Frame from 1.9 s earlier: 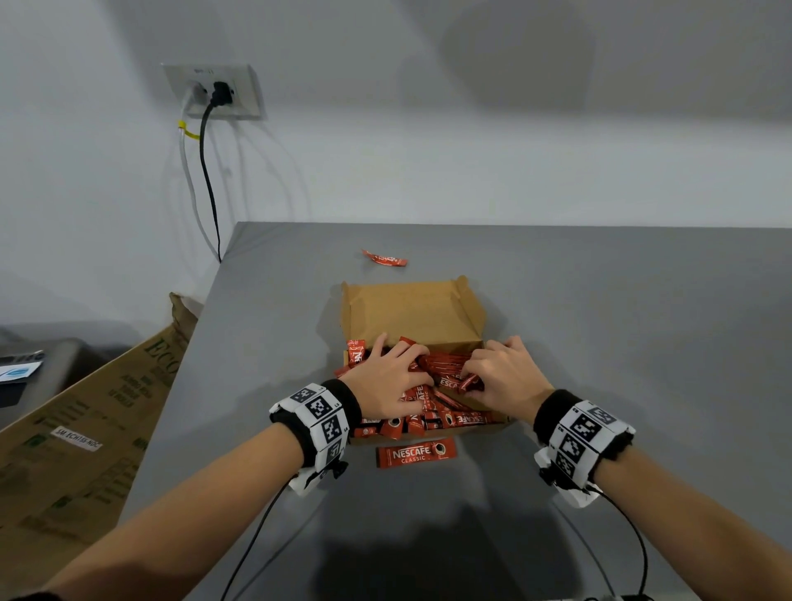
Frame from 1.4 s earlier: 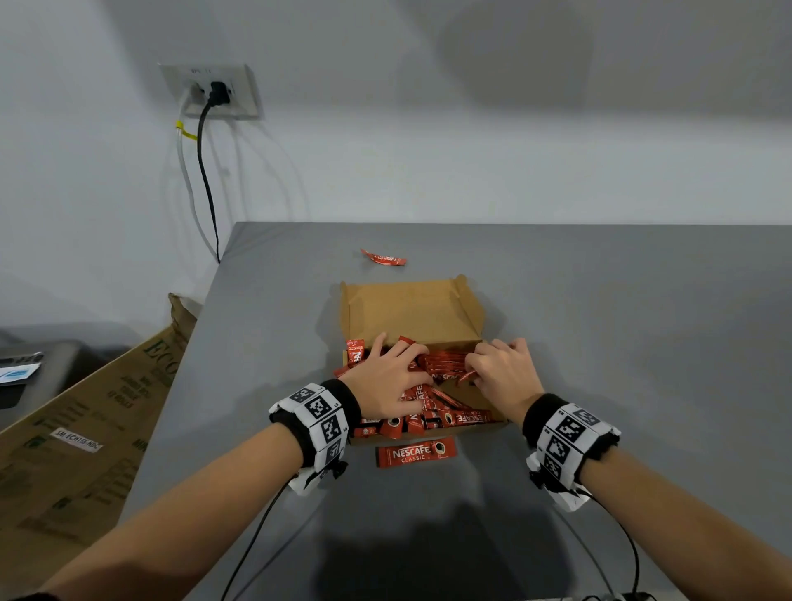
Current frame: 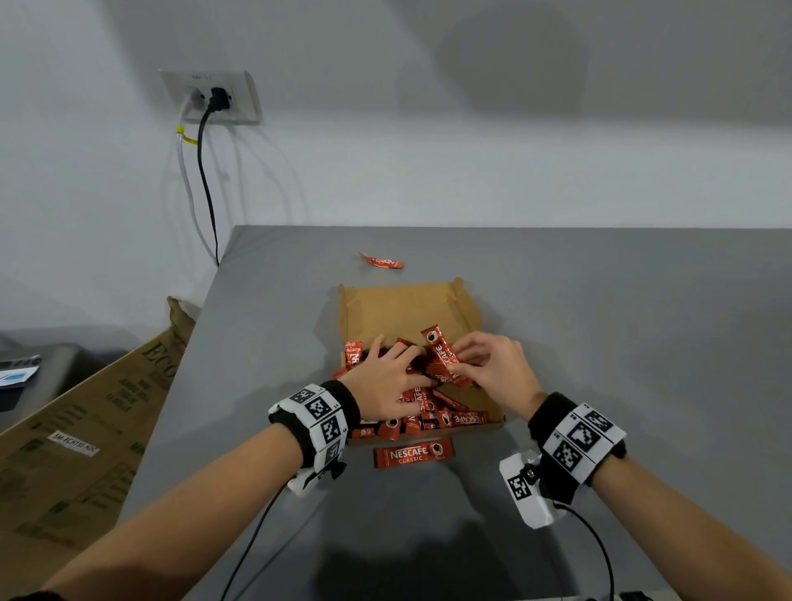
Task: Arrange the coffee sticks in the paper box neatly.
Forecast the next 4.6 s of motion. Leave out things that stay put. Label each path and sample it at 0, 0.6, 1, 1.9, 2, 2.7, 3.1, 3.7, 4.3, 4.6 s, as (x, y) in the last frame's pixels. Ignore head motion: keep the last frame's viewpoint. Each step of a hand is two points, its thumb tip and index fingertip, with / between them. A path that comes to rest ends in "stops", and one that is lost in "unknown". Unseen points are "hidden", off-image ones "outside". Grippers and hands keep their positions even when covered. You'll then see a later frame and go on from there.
red Nescafe coffee stick: (444, 353) (466, 364) (454, 381) hidden hidden hidden hidden hidden hidden hidden
red Nescafe coffee stick: hidden hidden hidden hidden hidden (455, 368) (457, 378) (460, 362) (466, 363) (465, 352)
right hand: (445, 367)/(447, 351) (465, 357)/(472, 350) (467, 398)/(467, 385) (435, 395)/(445, 388) (436, 394)/(443, 386) (478, 374)/(481, 373) (452, 390)/(446, 372) (452, 373)/(450, 363) (468, 363)/(478, 339) (471, 364)/(481, 307)

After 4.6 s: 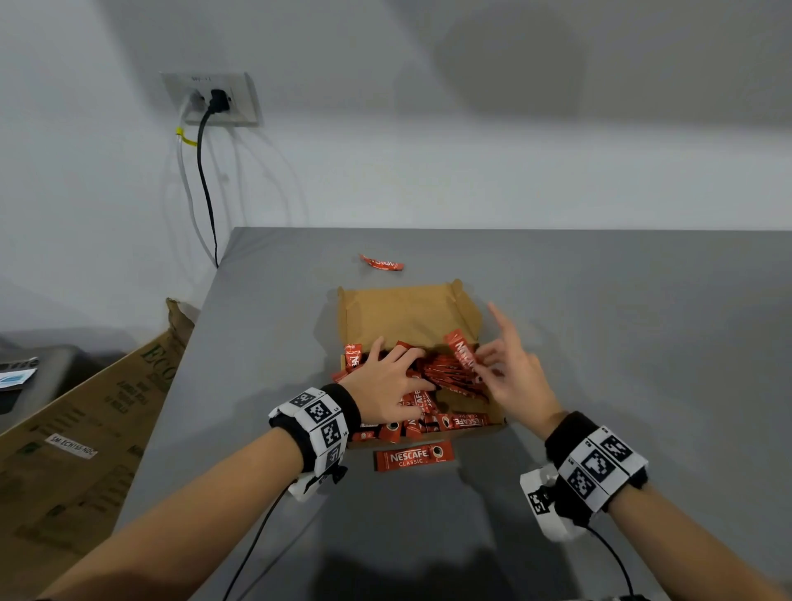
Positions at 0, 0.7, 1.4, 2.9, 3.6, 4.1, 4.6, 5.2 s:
red Nescafe coffee stick: (465, 354) (445, 389) hidden hidden hidden hidden hidden hidden
red Nescafe coffee stick: (467, 421) (467, 421) (467, 421) (467, 421) (469, 372) (464, 362) (459, 385) (450, 392)
left hand: (424, 408)/(433, 385) (420, 409)/(422, 385) (432, 383)/(423, 374) stops
right hand: (471, 367)/(481, 309) (467, 387)/(458, 389) (467, 394)/(473, 374) (471, 385)/(475, 376) (463, 371)/(472, 368) (464, 381)/(465, 335) (465, 389)/(469, 382) (461, 418)/(465, 402)

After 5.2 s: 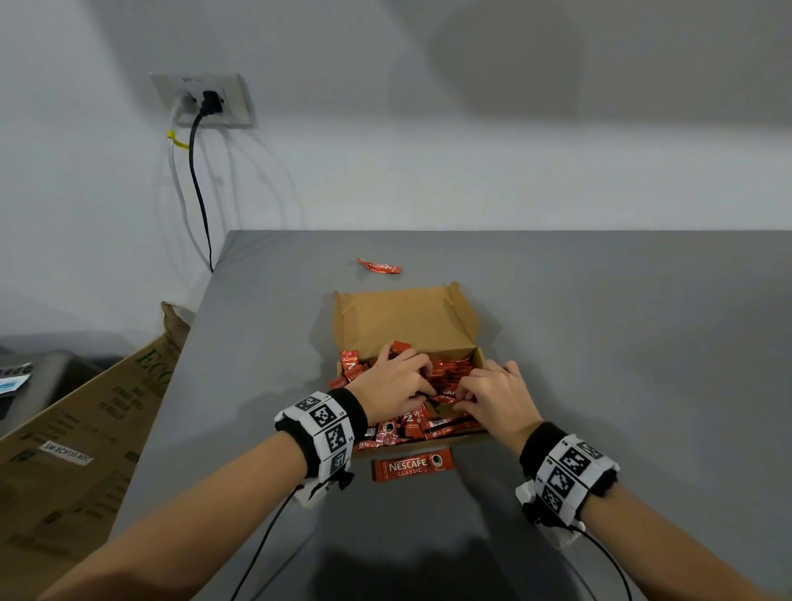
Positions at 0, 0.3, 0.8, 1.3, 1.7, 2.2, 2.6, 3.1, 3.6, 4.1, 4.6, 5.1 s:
red Nescafe coffee stick: hidden hidden hidden hidden (460, 390) (458, 394) (453, 395) (456, 403) (457, 405) (446, 401) (449, 396) (455, 399)
right hand: (460, 425)/(464, 409) (466, 413)/(468, 406) (479, 418)/(478, 404) (445, 425)/(439, 414) (474, 391)/(462, 388) (472, 390)/(461, 382) (462, 402)/(467, 397) (453, 405)/(457, 398) (459, 412)/(463, 402) (463, 403)/(453, 408) (467, 418)/(467, 412) (473, 402)/(477, 388)

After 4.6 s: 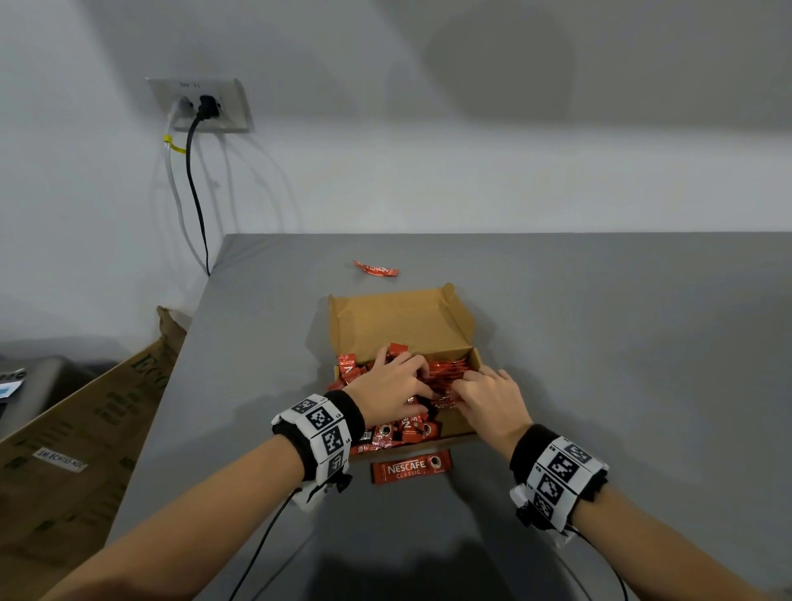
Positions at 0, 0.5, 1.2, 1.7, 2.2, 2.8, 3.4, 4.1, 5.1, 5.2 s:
red Nescafe coffee stick: (411, 467) (411, 467) (411, 467) (403, 471) (443, 397) (443, 403) (445, 406) hidden hidden hidden
right hand: (465, 420)/(464, 413) (471, 404)/(474, 390) (475, 399)/(481, 393) (420, 484)/(404, 465) (451, 400)/(440, 394) (459, 391)/(454, 396) (471, 443)/(468, 414) (465, 397)/(476, 385) (466, 393)/(471, 378) (466, 391)/(471, 380)

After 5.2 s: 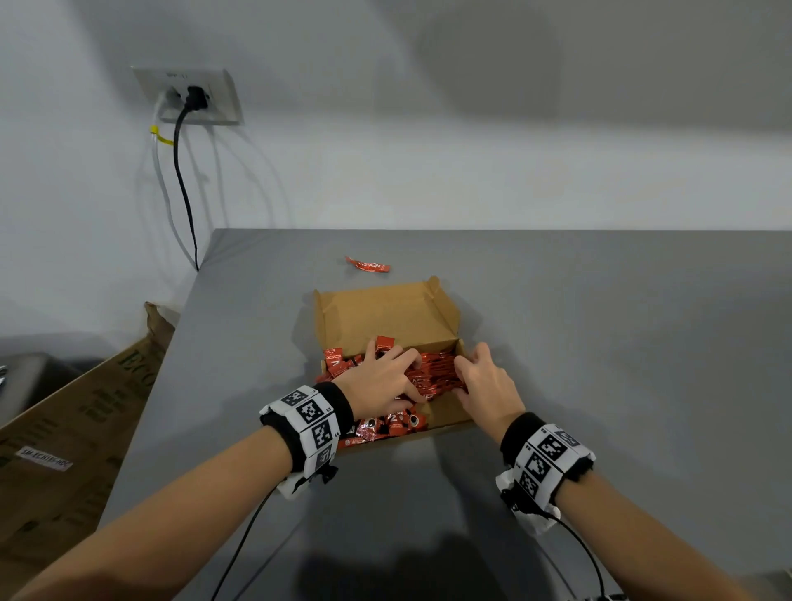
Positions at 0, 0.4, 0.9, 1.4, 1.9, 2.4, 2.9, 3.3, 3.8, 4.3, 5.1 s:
red Nescafe coffee stick: hidden hidden hidden hidden hidden (403, 531) (403, 531) (403, 531) (409, 526) (422, 373) (425, 375)
red Nescafe coffee stick: hidden hidden hidden hidden hidden (436, 373) (450, 372) (424, 390) (406, 366) (431, 357) hidden
left hand: (414, 403)/(426, 397) (415, 399)/(428, 397) (413, 382)/(423, 382) (401, 414)/(412, 401) (414, 410)/(418, 395) (412, 378)/(416, 355) (430, 381)/(422, 380) (422, 377)/(431, 365) (389, 358)/(398, 357) (404, 363)/(401, 372) (423, 378)/(419, 379)
right hand: (458, 387)/(463, 376) (456, 394)/(466, 377) (446, 400)/(464, 374) (423, 412)/(425, 410) (446, 379)/(445, 386) (453, 378)/(452, 374) (446, 376)/(464, 353) (422, 401)/(431, 376) (415, 518)/(410, 509) (426, 398)/(428, 375) (423, 379)/(425, 327)

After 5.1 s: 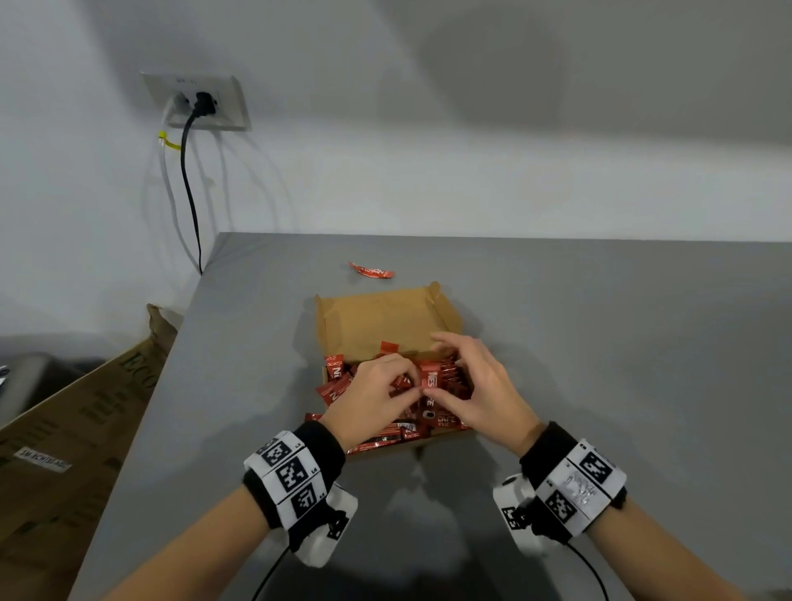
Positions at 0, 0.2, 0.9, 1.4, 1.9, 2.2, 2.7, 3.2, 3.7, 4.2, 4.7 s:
red Nescafe coffee stick: (429, 387) (425, 372) (445, 376) (443, 380) (451, 404) (448, 419) (446, 420) (443, 423) hidden hidden hidden
left hand: (425, 386)/(421, 387) (421, 371)/(418, 373) (429, 374)/(428, 362) (439, 414)/(432, 400) (443, 412)/(434, 388) (434, 411)/(433, 397) (429, 404)/(437, 390) (421, 402)/(430, 398) (418, 398)/(427, 389) (442, 419)/(431, 405) (435, 414)/(436, 397)
right hand: (425, 387)/(428, 335) (424, 395)/(426, 361) (468, 378)/(465, 370) (456, 399)/(458, 387) (463, 419)/(459, 406) (459, 424)/(454, 410) (459, 420)/(453, 408) (459, 416)/(448, 408) (474, 436)/(467, 425) (467, 403)/(456, 400) (450, 407)/(446, 396)

